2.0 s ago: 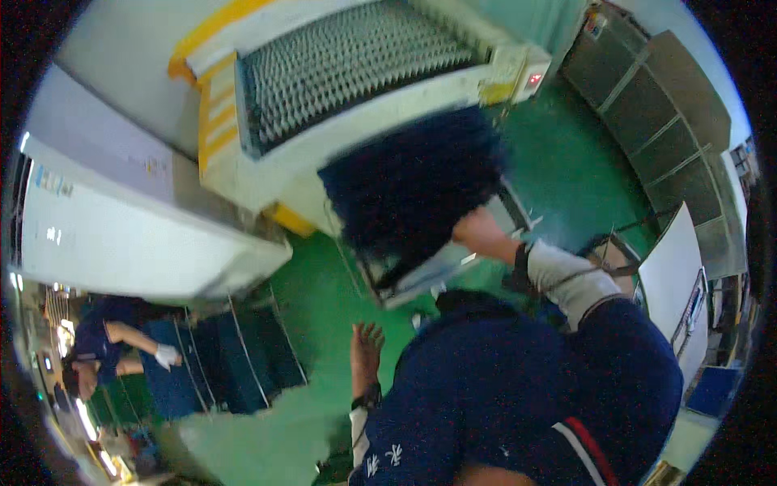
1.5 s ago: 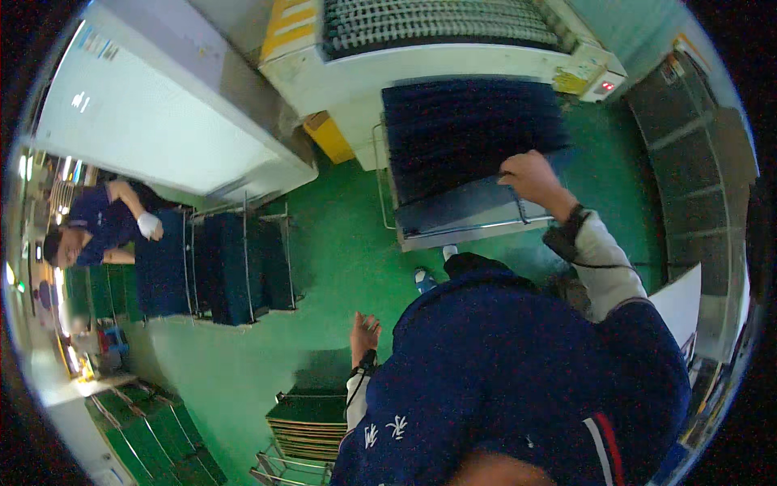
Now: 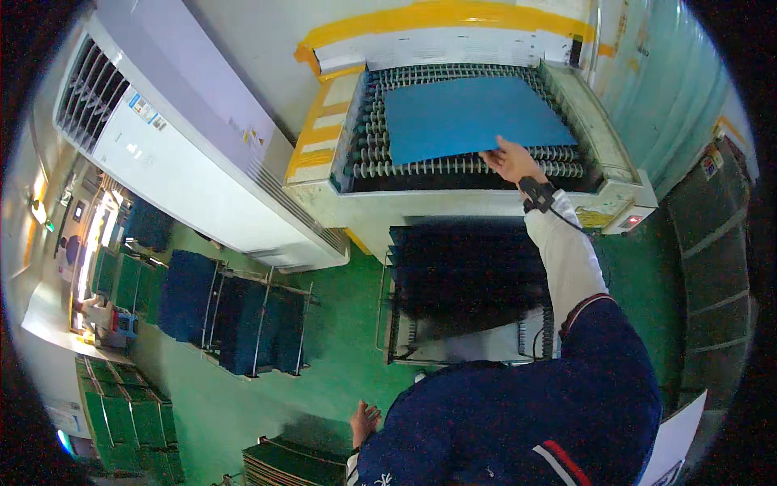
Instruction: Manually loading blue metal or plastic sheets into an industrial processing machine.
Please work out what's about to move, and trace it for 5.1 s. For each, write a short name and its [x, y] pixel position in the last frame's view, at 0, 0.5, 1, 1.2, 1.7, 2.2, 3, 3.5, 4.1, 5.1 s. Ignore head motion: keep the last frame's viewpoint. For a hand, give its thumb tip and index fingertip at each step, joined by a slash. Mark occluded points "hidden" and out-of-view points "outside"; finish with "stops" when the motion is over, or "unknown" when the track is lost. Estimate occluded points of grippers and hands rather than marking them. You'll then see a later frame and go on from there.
blue rectangular sheet: [474, 118] [456, 83] stops
blue rectangular sheet: hidden [471, 331] [460, 342] [451, 343] [446, 351] [493, 216] [479, 176] [476, 172] [471, 166] [454, 133]
left hand: [359, 402]/[367, 403] [370, 396]/[375, 395] [373, 381]/[377, 383] [369, 390]/[373, 392] [369, 393]/[374, 394] [373, 376]/[377, 380] [366, 383]/[370, 387] [367, 378]/[372, 381] [364, 385]/[365, 387] [497, 375]/[494, 376]
right hand: [492, 149]/[489, 148] [496, 177]/[493, 184] [490, 342]/[488, 328] [482, 341]/[483, 330] [486, 345]/[493, 338] [594, 254]/[592, 237] [505, 220]/[504, 220] [500, 214]/[499, 216] [477, 218]/[478, 211] [634, 350]/[627, 342]

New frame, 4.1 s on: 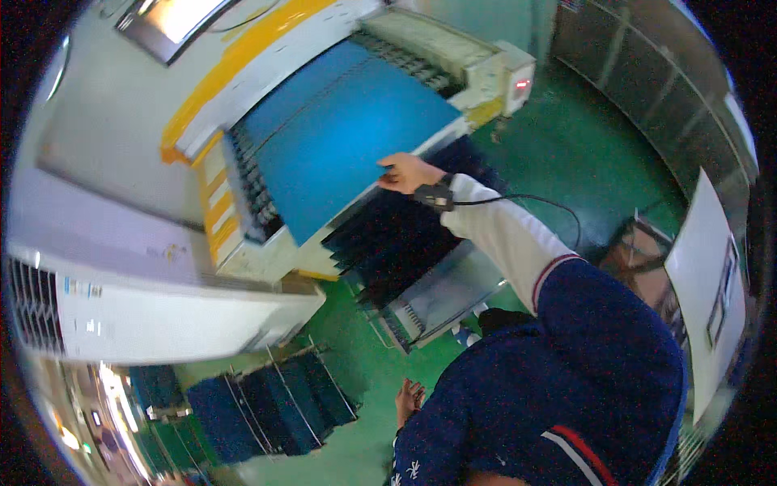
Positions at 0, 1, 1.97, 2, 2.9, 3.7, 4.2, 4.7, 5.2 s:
blue rectangular sheet: [352, 143] [324, 106] stops
translucent plastic strip curtain: [498, 22] [498, 22] [498, 22] [498, 22] [498, 22] outside outside outside outside
left hand: [406, 381]/[410, 381] [505, 290]/[504, 293] [521, 235]/[519, 241] [521, 229]/[520, 234] [523, 138]/[522, 144] [506, 107]/[505, 113] [510, 97]/[510, 102] [541, 94]/[541, 99] [564, 98]/[563, 103]
right hand: [382, 178]/[380, 173] [603, 181]/[593, 180] [639, 158]/[634, 160] [636, 152]/[630, 154] [564, 72]/[561, 73] outside outside outside outside

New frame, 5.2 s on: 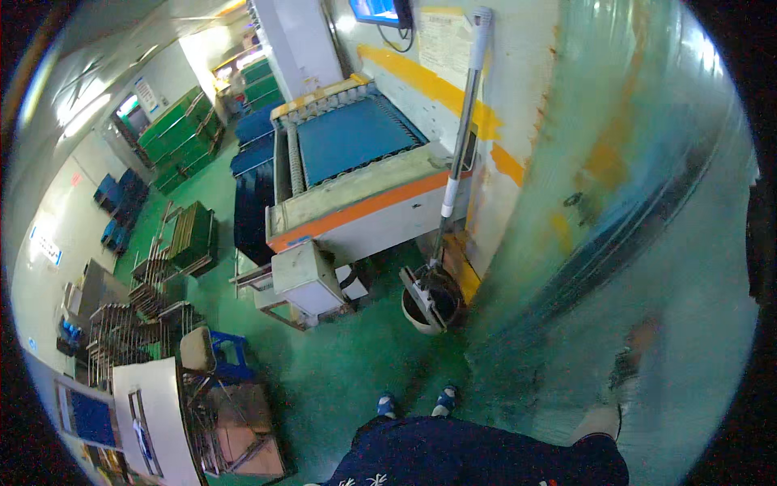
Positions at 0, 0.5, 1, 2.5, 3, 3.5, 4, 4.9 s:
translucent plastic strip curtain: [631, 255] [626, 316] [550, 378] [372, 279] stops
left hand: [360, 419]/[362, 419] [329, 414]/[332, 415] [291, 433]/[294, 433] [227, 356]/[232, 357] [205, 334]/[211, 337] [208, 313]/[212, 315] [206, 272]/[209, 277] [226, 228]/[231, 231]
right hand: [627, 293]/[622, 290] [603, 335]/[600, 329] [587, 369]/[581, 369] [283, 321]/[288, 326] [226, 239]/[231, 227] [227, 215]/[229, 204] [244, 221]/[249, 222] [252, 220]/[255, 221]

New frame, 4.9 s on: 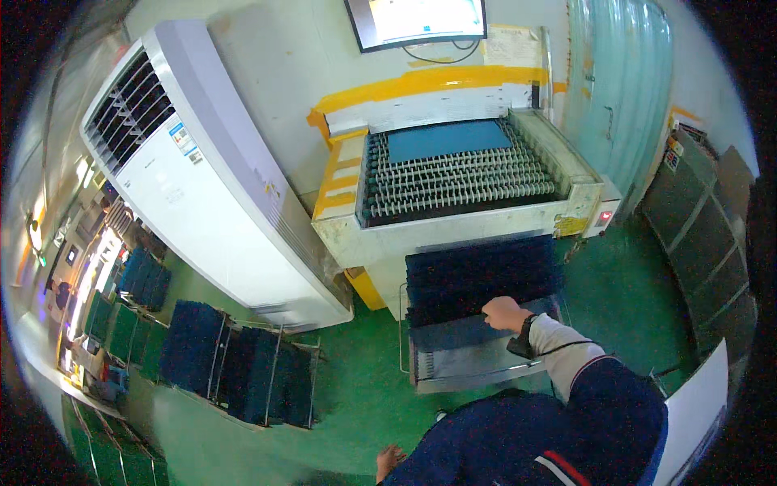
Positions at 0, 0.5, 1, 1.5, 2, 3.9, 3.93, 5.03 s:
blue rectangular sheet: [474, 328] [466, 321] [451, 212] [474, 213] [465, 191] [443, 177] stops
left hand: [391, 449]/[394, 444] [392, 443]/[395, 440] [401, 429]/[400, 425] [406, 435]/[406, 436] [416, 443]/[412, 442] [414, 435]/[415, 436] [414, 436]/[415, 437] [405, 452]/[407, 451]
right hand: [488, 323]/[492, 318] [495, 308]/[499, 299] [543, 214]/[536, 211] [515, 219]/[509, 220] [486, 220]/[483, 228] [489, 293]/[486, 291] [488, 297]/[486, 293] [500, 312]/[501, 299]

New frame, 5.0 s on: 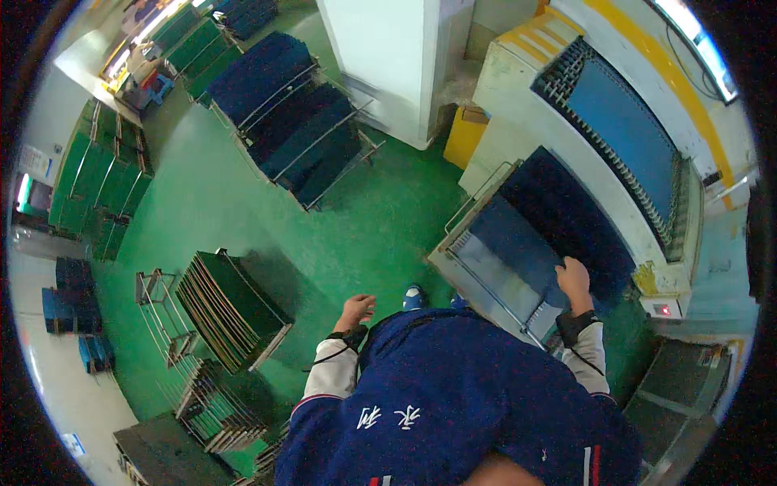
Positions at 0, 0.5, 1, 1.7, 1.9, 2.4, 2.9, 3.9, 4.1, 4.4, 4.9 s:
left hand: [373, 298]/[373, 299] [377, 320]/[380, 321] [372, 333]/[379, 324] [367, 339]/[370, 332] [366, 342]/[375, 332] [368, 338]/[374, 333] [368, 339]/[371, 336] [368, 334]/[372, 333] [367, 333]/[371, 333] [367, 333]/[373, 329] [373, 333]/[379, 330]
right hand: [557, 270]/[566, 261] [565, 265]/[575, 256] [564, 264]/[574, 254] [567, 262]/[577, 253] [567, 261]/[578, 249] [564, 263]/[575, 255] stops

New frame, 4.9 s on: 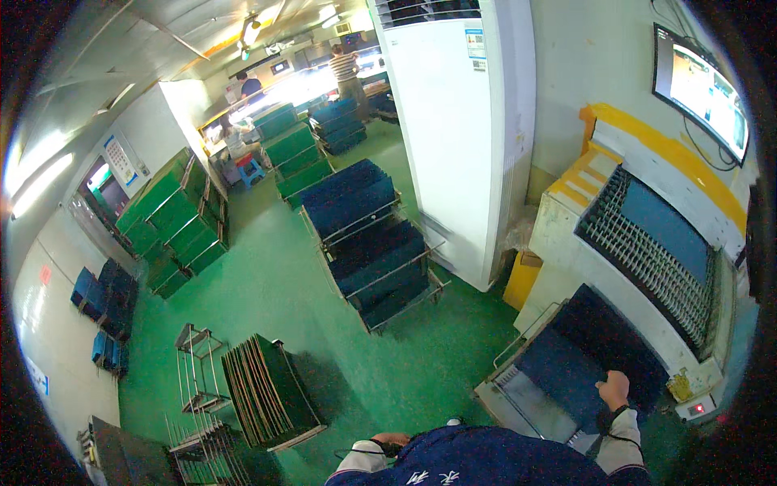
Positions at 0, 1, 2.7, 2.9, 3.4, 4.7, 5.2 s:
blue rectangular sheet: [563, 374] [564, 384] [684, 276] [686, 268] [682, 265] [674, 285] [674, 285]
left hand: [409, 445]/[415, 444] [434, 450]/[436, 450] [435, 439]/[435, 435] [440, 439]/[439, 434] [439, 441]/[437, 433] [457, 446]/[454, 448] [440, 448]/[441, 446]
right hand: [598, 386]/[608, 380] [591, 395]/[600, 390] [656, 322]/[649, 321] [646, 313]/[634, 315] [646, 310]/[636, 311] [590, 381]/[596, 371] [592, 379]/[599, 369]

